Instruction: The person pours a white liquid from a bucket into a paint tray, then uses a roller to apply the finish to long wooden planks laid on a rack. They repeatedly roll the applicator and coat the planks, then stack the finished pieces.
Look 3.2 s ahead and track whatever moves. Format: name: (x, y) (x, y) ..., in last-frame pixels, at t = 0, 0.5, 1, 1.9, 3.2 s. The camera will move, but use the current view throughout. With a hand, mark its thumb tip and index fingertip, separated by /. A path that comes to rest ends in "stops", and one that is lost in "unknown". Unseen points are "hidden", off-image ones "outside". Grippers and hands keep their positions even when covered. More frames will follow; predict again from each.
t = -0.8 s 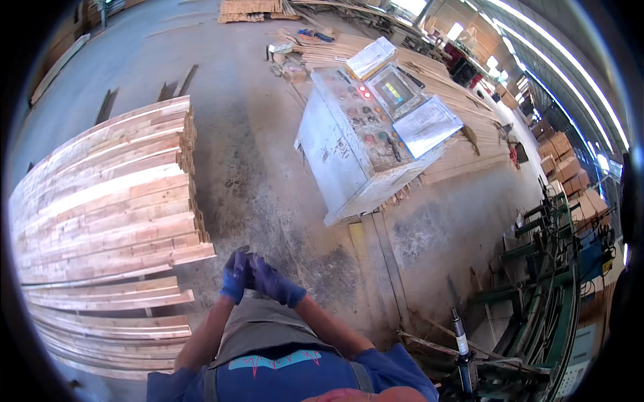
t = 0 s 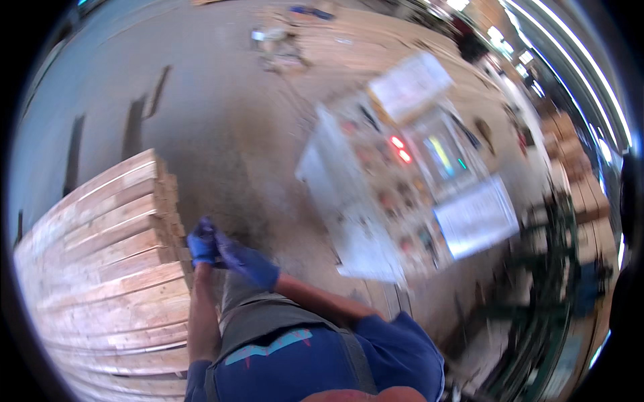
blue and purple work glove: (247, 263) (229, 115) (230, 44) (213, 1) outside
blue and purple work glove: (202, 244) (200, 120) (148, 108) outside outside
left hand: (207, 221)/(208, 218) (209, 99)/(209, 109) (143, 96)/(151, 101) outside outside
right hand: (224, 251)/(216, 243) (253, 113)/(251, 114) (230, 43)/(232, 42) outside/(216, 0) outside

